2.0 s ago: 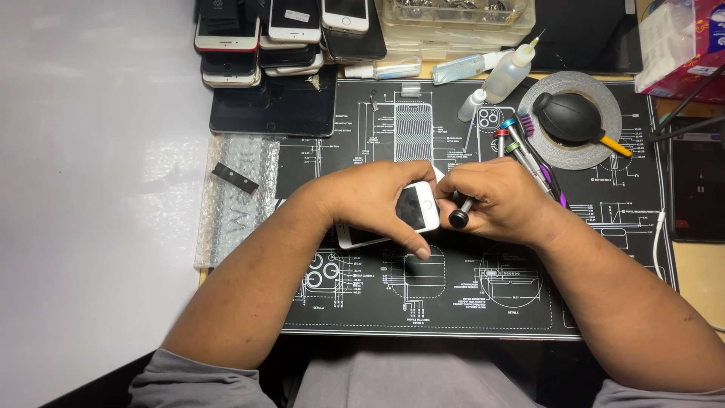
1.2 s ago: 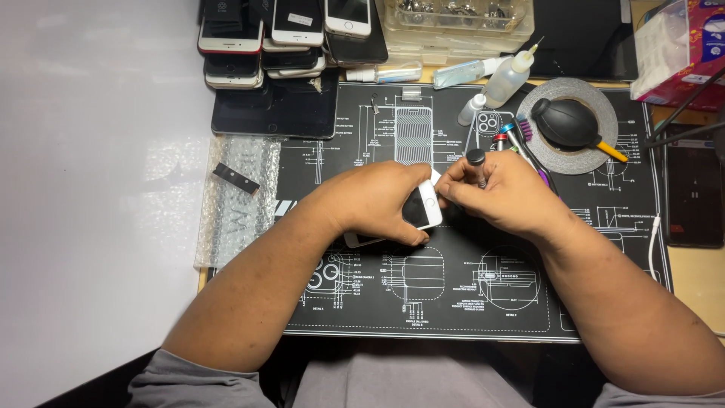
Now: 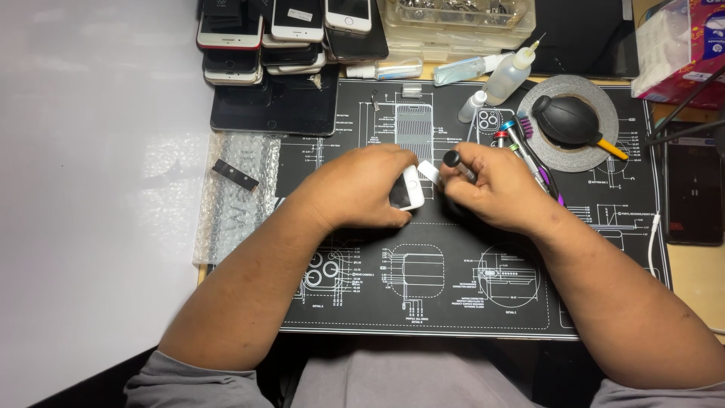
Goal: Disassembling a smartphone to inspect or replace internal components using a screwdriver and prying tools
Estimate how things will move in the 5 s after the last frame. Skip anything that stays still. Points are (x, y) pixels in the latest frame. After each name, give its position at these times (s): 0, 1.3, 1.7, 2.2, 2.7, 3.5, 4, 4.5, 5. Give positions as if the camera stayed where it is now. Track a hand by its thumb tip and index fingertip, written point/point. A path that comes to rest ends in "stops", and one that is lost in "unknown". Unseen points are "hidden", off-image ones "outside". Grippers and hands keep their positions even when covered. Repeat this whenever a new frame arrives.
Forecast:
white smartphone: (400, 193) (386, 201) (388, 201) (387, 202) (388, 203) (389, 178) (398, 152) (409, 181) (409, 180)
black-capped silver screwdriver: (464, 170) (381, 122) (384, 121) (404, 124) (379, 154) (448, 159) (440, 150) stops
flat metal pry tool: (433, 173) (433, 173) (433, 173) (433, 173) (433, 173) (433, 173) (443, 180) (506, 128) (498, 140)
left hand: (403, 218)/(412, 166) (384, 230)/(382, 172) (385, 229)/(383, 171) (382, 232)/(383, 177) (382, 232)/(385, 179) (389, 208)/(388, 167) (404, 184)/(405, 139) (427, 202)/(434, 167) (422, 191)/(427, 163)
right hand: (451, 183)/(450, 181) (420, 120)/(424, 110) (426, 120)/(425, 109) (440, 120)/(431, 107) (441, 133)/(422, 118) (472, 164)/(475, 140) (454, 200)/(464, 186) (475, 142)/(477, 134) (474, 143)/(483, 145)

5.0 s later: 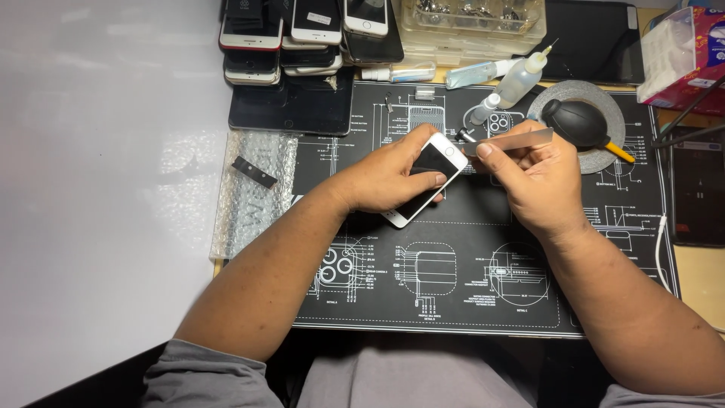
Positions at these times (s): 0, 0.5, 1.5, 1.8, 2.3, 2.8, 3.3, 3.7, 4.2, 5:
white smartphone: (425, 178) (424, 177) (419, 177) (418, 177) (428, 171) (430, 184) (431, 185) (432, 183) (434, 186) (441, 191)
flat metal pry tool: (510, 142) (507, 145) (491, 166) (492, 167) (504, 174) (508, 200) (511, 199) (512, 190) (527, 177) (530, 158)
left hand: (438, 189)/(443, 162) (440, 192)/(445, 162) (439, 177)/(446, 155) (438, 175)/(444, 155) (451, 172)/(454, 140) (432, 130)/(458, 197) (435, 132)/(456, 202) (438, 130)/(460, 199) (444, 134)/(460, 206) (448, 147)/(469, 204)
right hand: (488, 144)/(496, 146) (482, 147)/(490, 148) (469, 146)/(476, 158) (465, 148)/(476, 162) (466, 162)/(475, 166) (480, 190)/(486, 185) (477, 190)/(487, 186) (480, 179)/(485, 180) (486, 172)/(504, 172) (491, 183)/(505, 174)

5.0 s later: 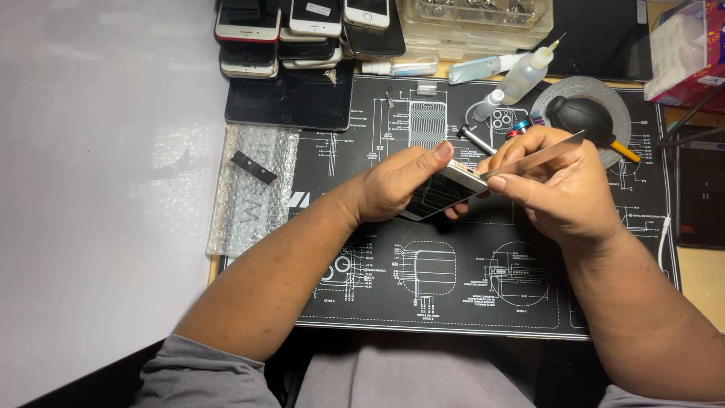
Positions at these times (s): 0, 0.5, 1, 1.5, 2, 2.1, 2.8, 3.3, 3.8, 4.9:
white smartphone: (443, 190) (446, 193) (447, 193) (454, 161) (462, 166) (465, 169) (462, 165) (458, 165) (462, 174) (476, 191)
flat metal pry tool: (535, 156) (533, 157) (533, 154) (541, 147) (532, 176) (531, 178) (520, 181) (512, 183) (532, 172) (542, 153)
left hand: (450, 145)/(471, 204) (454, 149)/(470, 207) (456, 151)/(473, 208) (483, 189)/(454, 135) (477, 188)/(449, 159) (475, 191)/(459, 165) (470, 185)/(456, 159) (461, 186)/(454, 159) (472, 194)/(466, 161) (475, 210)/(472, 179)
right hand: (494, 183)/(509, 173) (494, 187)/(510, 178) (492, 185)/(511, 183) (495, 149)/(510, 153) (490, 164)/(511, 168) (490, 161)/(508, 169) (483, 165)/(507, 173) (479, 164)/(495, 170) (484, 166)/(511, 166) (497, 178)/(528, 173)

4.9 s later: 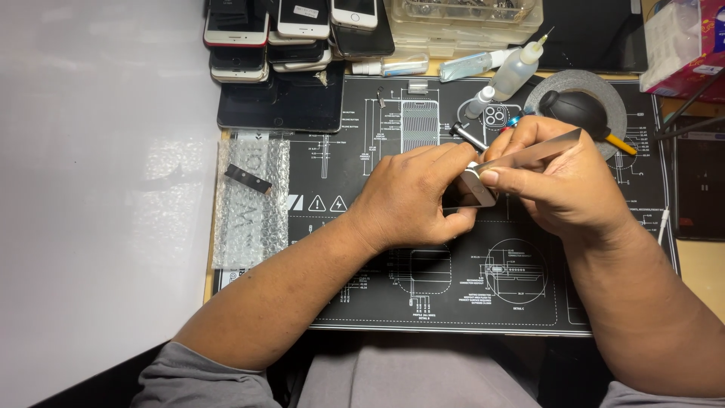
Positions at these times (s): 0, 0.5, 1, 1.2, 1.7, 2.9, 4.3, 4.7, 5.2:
white smartphone: (467, 190) (453, 176) (449, 173) (449, 174) (446, 175) (441, 176) (434, 155) (413, 162) (422, 202)
flat metal pry tool: (530, 151) (534, 140) (526, 140) (524, 139) (529, 144) (546, 145) (578, 166) (475, 176) (463, 177)
left hand: (466, 209)/(462, 178) (461, 207)/(455, 156) (462, 207)/(461, 153) (458, 208)/(461, 153) (457, 212)/(459, 156) (452, 214)/(457, 159) (431, 175)/(445, 128) (414, 191)/(422, 141) (418, 221)/(429, 184)
right hand: (486, 176)/(517, 171) (491, 156)/(523, 151) (493, 152)/(512, 143) (491, 153)/(513, 148) (488, 156)/(514, 153) (483, 160)/(518, 167) (491, 171)/(516, 175) (488, 201)/(476, 179) (536, 161)/(531, 157)

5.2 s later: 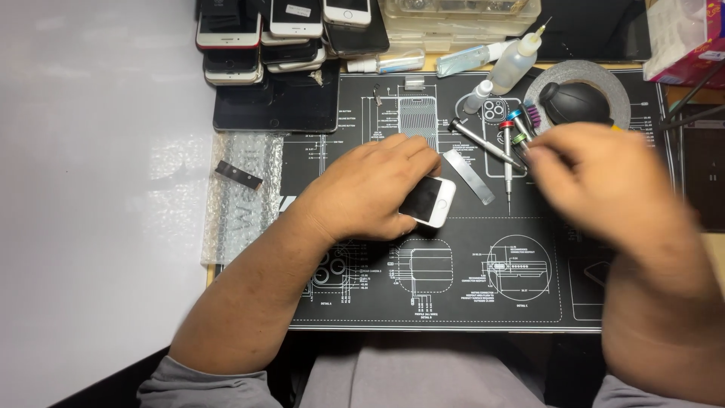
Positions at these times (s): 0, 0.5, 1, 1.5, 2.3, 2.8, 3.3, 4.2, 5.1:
white smartphone: (420, 199) (417, 186) (416, 187) (408, 176) (411, 189) (417, 197) (419, 197) (419, 196) (403, 190)
black tweezers: hidden hidden (544, 175) (540, 183) (468, 195) (455, 193) (453, 200) (454, 193) hidden
left hand: (417, 219)/(427, 181) (415, 214)/(417, 170) (414, 215)/(420, 169) (409, 201)/(419, 161) (402, 210)/(421, 172) (409, 224)/(427, 172) (411, 224)/(428, 173) (411, 225)/(428, 173) (379, 210)/(398, 163)
right hand: (536, 155)/(531, 150) (551, 199)/(570, 202) (544, 191)/(568, 192) (564, 195)/(531, 166) (484, 201)/(467, 198) (460, 199)/(463, 207) (456, 197)/(460, 201) (458, 194)/(462, 192) (460, 192)/(463, 192)

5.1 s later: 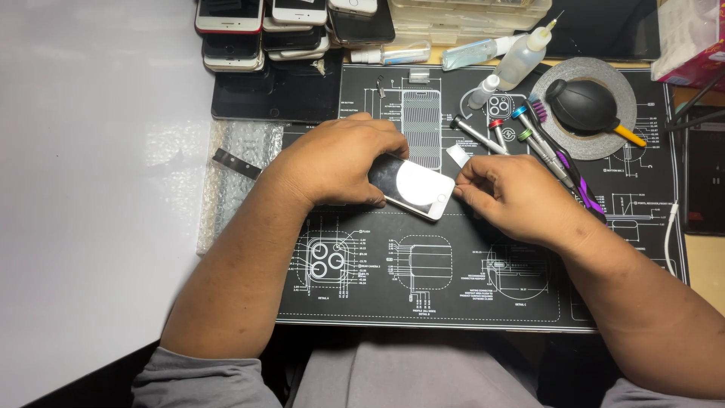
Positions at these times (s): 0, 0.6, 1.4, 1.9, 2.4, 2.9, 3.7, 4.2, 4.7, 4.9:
white smartphone: (406, 185) (405, 178) (404, 173) (404, 171) (403, 171) (404, 171) (403, 169) (401, 167) (406, 175) (406, 175)
left hand: (381, 205)/(401, 158) (381, 202)/(398, 151) (379, 194)/(400, 143) (378, 192)/(397, 144) (378, 193)/(396, 144) (376, 192)/(396, 141) (371, 184)/(388, 150) (369, 184)/(387, 140) (368, 183)/(388, 143) (367, 190)/(388, 142)
right hand: (463, 189)/(466, 189) (462, 183)/(465, 178) (464, 178)/(468, 177) (459, 176)/(459, 171) (459, 176)/(458, 172) (457, 176)/(459, 172) (512, 166)/(527, 172) (496, 168)/(514, 163) stops

